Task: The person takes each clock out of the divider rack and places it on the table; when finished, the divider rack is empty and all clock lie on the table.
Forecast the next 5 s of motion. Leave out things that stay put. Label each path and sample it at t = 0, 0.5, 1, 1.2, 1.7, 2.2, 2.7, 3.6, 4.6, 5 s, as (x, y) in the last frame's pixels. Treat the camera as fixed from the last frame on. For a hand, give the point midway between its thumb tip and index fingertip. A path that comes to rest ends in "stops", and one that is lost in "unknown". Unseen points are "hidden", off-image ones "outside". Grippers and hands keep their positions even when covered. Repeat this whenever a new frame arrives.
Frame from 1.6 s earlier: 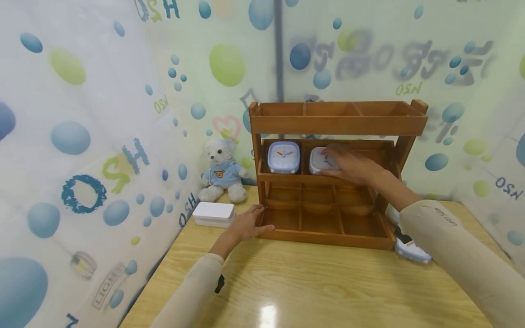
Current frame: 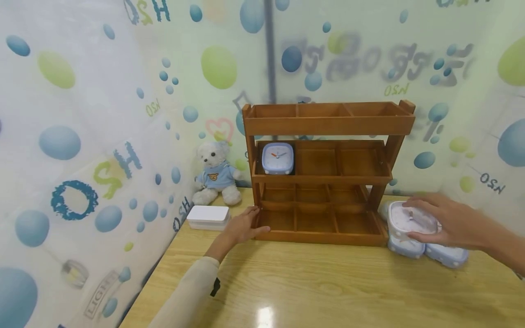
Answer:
white square alarm clock: (413, 221) (411, 259) (398, 266) stops
right hand: (401, 223) (401, 263) (388, 268) (388, 266) (386, 263) (375, 235) (361, 212) (324, 179) (275, 160) (270, 159)

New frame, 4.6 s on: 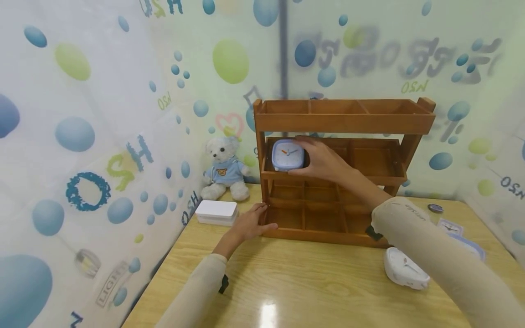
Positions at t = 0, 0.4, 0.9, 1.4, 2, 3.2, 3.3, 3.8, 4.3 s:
blue square alarm clock: (288, 155) (287, 156) (288, 152) (297, 158) (330, 176) (371, 234) (370, 239) (372, 255) (372, 255)
right hand: (286, 158) (280, 157) (280, 155) (290, 161) (323, 180) (364, 236) (364, 241) (365, 255) (363, 255)

